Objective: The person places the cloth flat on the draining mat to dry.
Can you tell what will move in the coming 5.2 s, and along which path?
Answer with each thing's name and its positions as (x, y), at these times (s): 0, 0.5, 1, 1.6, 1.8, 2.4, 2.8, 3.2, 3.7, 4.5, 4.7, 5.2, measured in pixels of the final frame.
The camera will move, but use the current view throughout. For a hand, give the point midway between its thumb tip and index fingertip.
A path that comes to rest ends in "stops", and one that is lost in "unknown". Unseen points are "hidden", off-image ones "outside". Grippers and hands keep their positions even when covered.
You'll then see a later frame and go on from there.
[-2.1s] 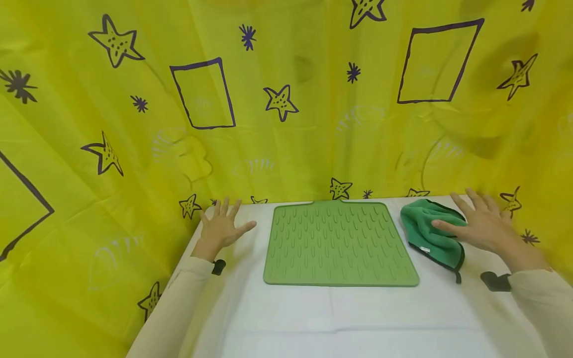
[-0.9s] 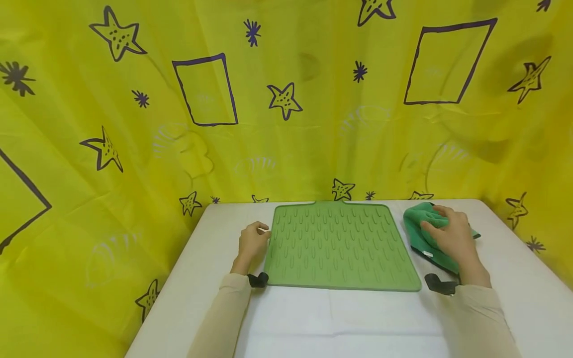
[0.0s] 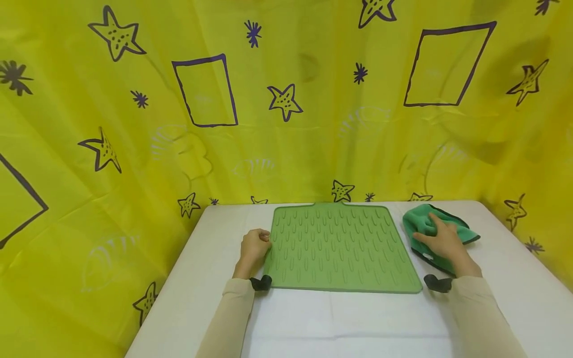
green cloth with black trim: (430, 231) (431, 229) (430, 233) (425, 231) (422, 229) (417, 219) (402, 218) (391, 219) (371, 221) (344, 229) (340, 228) (335, 233)
right hand: (431, 222) (433, 228) (440, 223) (439, 214) (439, 211) (436, 200) (422, 198) (411, 199) (389, 203) (357, 210) (355, 210) (351, 214)

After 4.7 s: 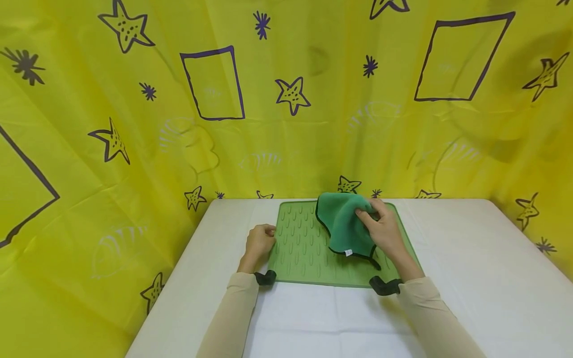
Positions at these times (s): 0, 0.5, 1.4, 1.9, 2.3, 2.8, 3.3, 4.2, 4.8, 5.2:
green cloth with black trim: (346, 224) (341, 228) (337, 238) (338, 238) (340, 239) stops
left hand: (279, 235) (278, 234) (279, 234) (280, 234) (293, 232) (311, 248) (312, 247) (293, 247) (301, 238) (296, 241)
right hand: (362, 206) (358, 209) (354, 224) (356, 221) (378, 227) (377, 258) (379, 258) (402, 259) (390, 252) (398, 256)

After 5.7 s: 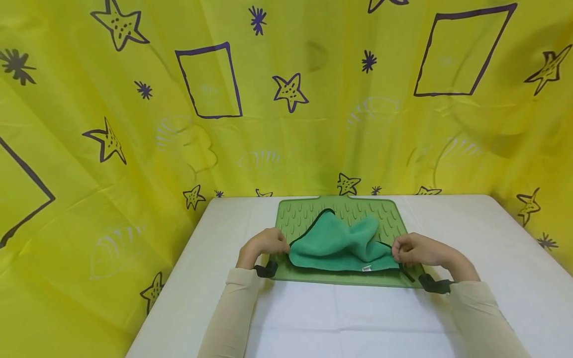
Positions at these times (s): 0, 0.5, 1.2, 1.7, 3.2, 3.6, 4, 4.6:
green cloth with black trim: (341, 246) (341, 245) (343, 245) (345, 246) (343, 238) stops
left hand: (289, 253) (296, 231) (323, 212) (330, 215) (303, 205) (303, 194) (304, 201) (304, 202)
right hand: (401, 258) (406, 227) (380, 222) (382, 229) (389, 211) (385, 194) (382, 206) (383, 201)

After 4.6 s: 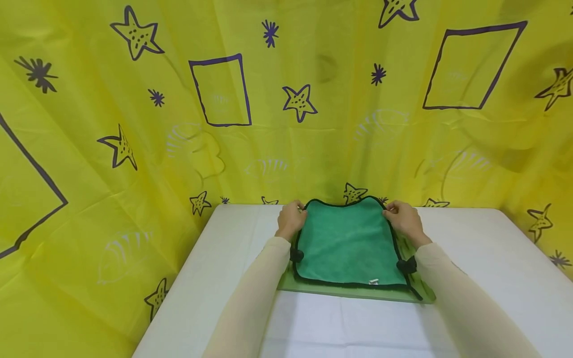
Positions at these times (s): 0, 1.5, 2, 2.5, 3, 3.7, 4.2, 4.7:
left hand: (310, 211) (300, 259) (302, 261) (301, 259) (303, 268) (301, 268) (306, 253) (308, 255)
right hand: (390, 212) (401, 264) (404, 262) (410, 263) (408, 273) (410, 271) (411, 271) (401, 266)

